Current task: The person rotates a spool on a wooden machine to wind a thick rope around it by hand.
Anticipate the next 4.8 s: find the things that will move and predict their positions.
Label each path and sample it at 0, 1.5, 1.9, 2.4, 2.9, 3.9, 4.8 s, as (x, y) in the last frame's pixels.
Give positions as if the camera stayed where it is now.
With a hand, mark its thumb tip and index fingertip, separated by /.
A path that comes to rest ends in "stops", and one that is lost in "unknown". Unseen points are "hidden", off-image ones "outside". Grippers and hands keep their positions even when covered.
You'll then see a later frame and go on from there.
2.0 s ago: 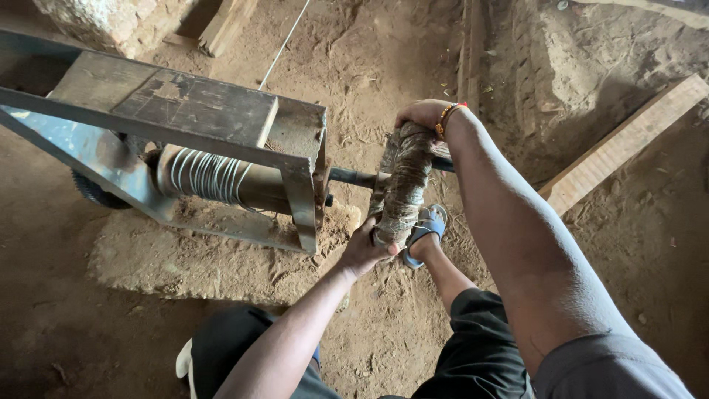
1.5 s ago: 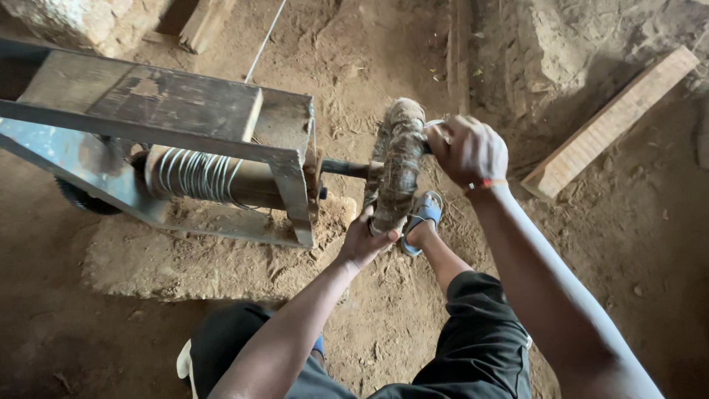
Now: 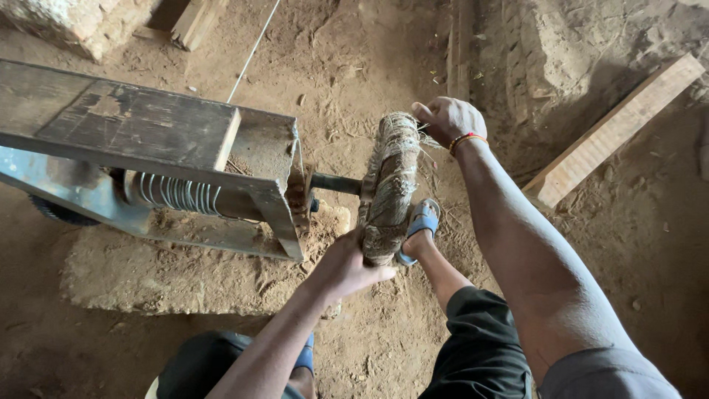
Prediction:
rope-wrapped handwheel with crank handle: (391, 188) (394, 186) (397, 185) (398, 177) (401, 163) (384, 200) (389, 195)
left hand: (394, 279)/(385, 247) (399, 269)/(392, 244) (407, 242)/(381, 208) (417, 221)/(378, 173) (424, 197)/(402, 134) (411, 153)/(389, 109) (418, 131)/(403, 123)
right hand: (415, 109)/(428, 118) (411, 122)/(417, 124) (416, 142)/(419, 139) (417, 143)/(419, 143) (413, 157)/(416, 157) (397, 199)/(399, 194) (396, 233)/(395, 214)

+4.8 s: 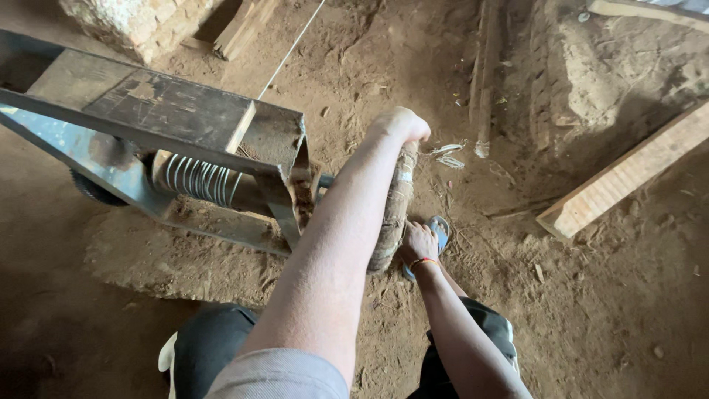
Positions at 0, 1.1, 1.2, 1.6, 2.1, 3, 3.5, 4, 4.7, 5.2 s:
left hand: (423, 138)/(411, 131) (389, 214)/(396, 179) (388, 216)/(393, 184) (398, 197)/(404, 151) (408, 171)/(407, 127) (417, 150)/(406, 135) (415, 144)/(415, 144) (420, 144)/(417, 139) (400, 224)/(406, 178) (415, 154)/(409, 130)
right hand: (400, 239)/(401, 221) (387, 247)/(395, 241) (386, 252)/(394, 243) (386, 255)/(394, 254) (388, 270)/(398, 261) (398, 274)/(405, 257) (413, 250)/(421, 251) (423, 246)/(426, 247) (399, 249)/(403, 246) (395, 270)/(410, 259)

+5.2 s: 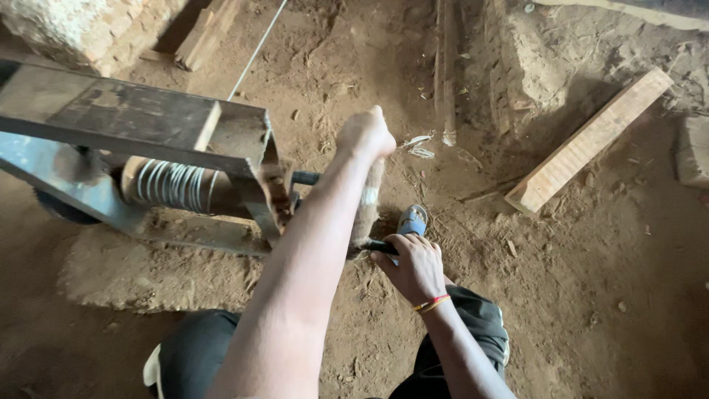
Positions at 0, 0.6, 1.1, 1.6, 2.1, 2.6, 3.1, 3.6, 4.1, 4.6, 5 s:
rope-wrapped handwheel with crank handle: (367, 194) (374, 184) (363, 186) (361, 189) (360, 187) (357, 189) (355, 183) (358, 184) (361, 187) stops
left hand: (382, 144)/(375, 122) (388, 140)/(380, 143) (368, 113)/(363, 129) (358, 271)/(340, 209) (359, 268)/(351, 227) (361, 267)/(361, 238) (360, 243)/(360, 226) (361, 261)/(359, 221) (357, 245)/(359, 232) (356, 269)/(346, 227) (358, 264)/(358, 247)
right hand: (373, 256)/(386, 244) (392, 214)/(407, 221) (399, 203)/(410, 214) (396, 202)/(405, 212) (391, 198)/(404, 211) (395, 179)/(410, 192) (397, 142)/(413, 154) (398, 121)/(416, 130) (401, 114)/(417, 125) (402, 106)/(417, 118) (400, 106)/(415, 117)

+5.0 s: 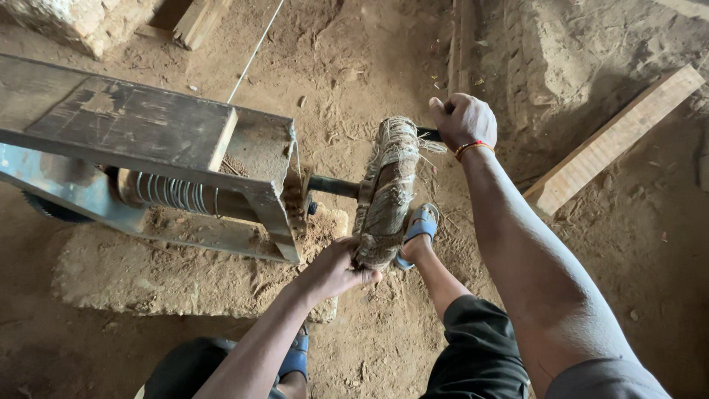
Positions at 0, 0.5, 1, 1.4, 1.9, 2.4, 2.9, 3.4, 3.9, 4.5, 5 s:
rope-wrapped handwheel with crank handle: (388, 192) (390, 186) (394, 185) (392, 188) (391, 187) (400, 185) (396, 180) (392, 179) (391, 185) (392, 181) (391, 171)
left hand: (381, 277)/(379, 257) (389, 260)/(381, 242) (397, 235)/(390, 237) (394, 277)/(377, 233) (394, 257)/(388, 234) (411, 243)/(396, 222) (413, 220)/(393, 195) (408, 198)/(381, 176) (414, 166)/(406, 128) (419, 130)/(412, 119) (404, 106)/(394, 96)
right hand: (431, 102)/(446, 114) (426, 104)/(440, 116) (422, 111)/(434, 122) (421, 113)/(432, 124) (422, 113)/(434, 125) (424, 122)/(434, 137) (416, 154)/(421, 158) (413, 173)/(413, 166) (403, 185)/(406, 178) (410, 198)/(412, 181) (392, 205)/(398, 189)

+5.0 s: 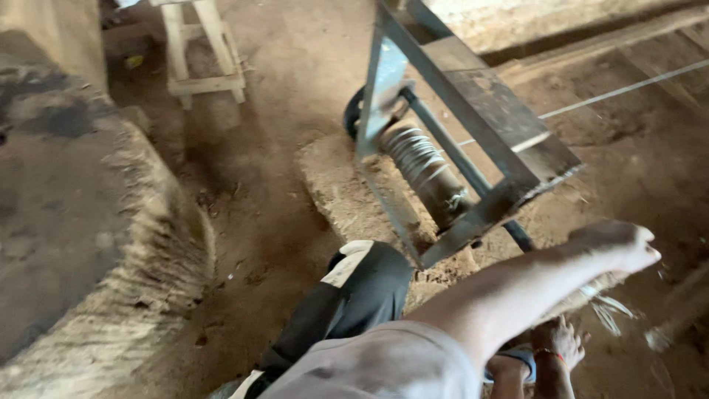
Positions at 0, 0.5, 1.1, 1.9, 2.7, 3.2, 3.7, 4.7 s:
rope-wrapped handwheel with crank handle: (576, 288) (573, 286) (568, 282) (571, 293) (587, 290) (587, 293) (602, 294) (586, 284)
left hand: (654, 251)/(646, 238) (653, 247)/(642, 236) (570, 300)/(616, 285) (606, 291)/(648, 259) (641, 290)/(650, 257) (656, 282)/(655, 255) (657, 279)/(653, 261) (503, 311)/(510, 280)
right hand: (543, 315)/(559, 309) (522, 309)/(540, 305) (518, 316)/(535, 314) (510, 334)/(520, 337) (518, 350)/(532, 346) (531, 352)/(540, 348) (559, 308)/(629, 312) (570, 289)/(648, 306)

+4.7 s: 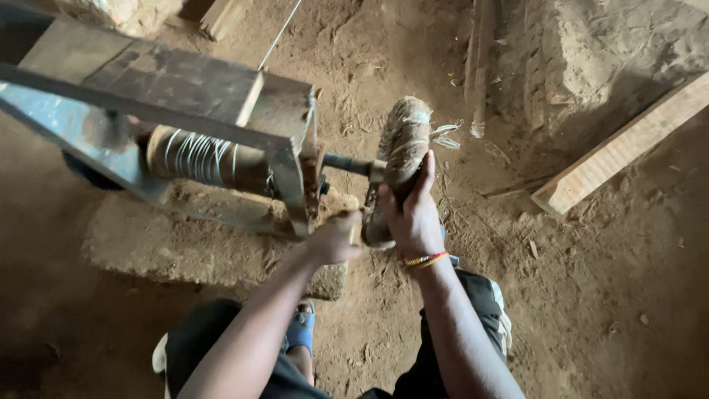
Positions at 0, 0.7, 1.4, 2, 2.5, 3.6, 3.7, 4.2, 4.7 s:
left hand: (369, 238)/(358, 205) (394, 258)/(388, 230) (400, 233)/(394, 226) (392, 250)/(386, 221) (400, 238)/(389, 221) (407, 223)/(396, 226) (407, 218)/(391, 221) (402, 211)/(390, 197) (383, 255)/(378, 225)
right hand: (387, 190)/(440, 155) (390, 159)/(433, 129) (395, 126)/(415, 120) (397, 119)/(406, 129) (398, 107)/(402, 126) (431, 172)/(447, 164) (432, 161)/(444, 158) (433, 134)/(444, 140) (433, 128)/(442, 135)

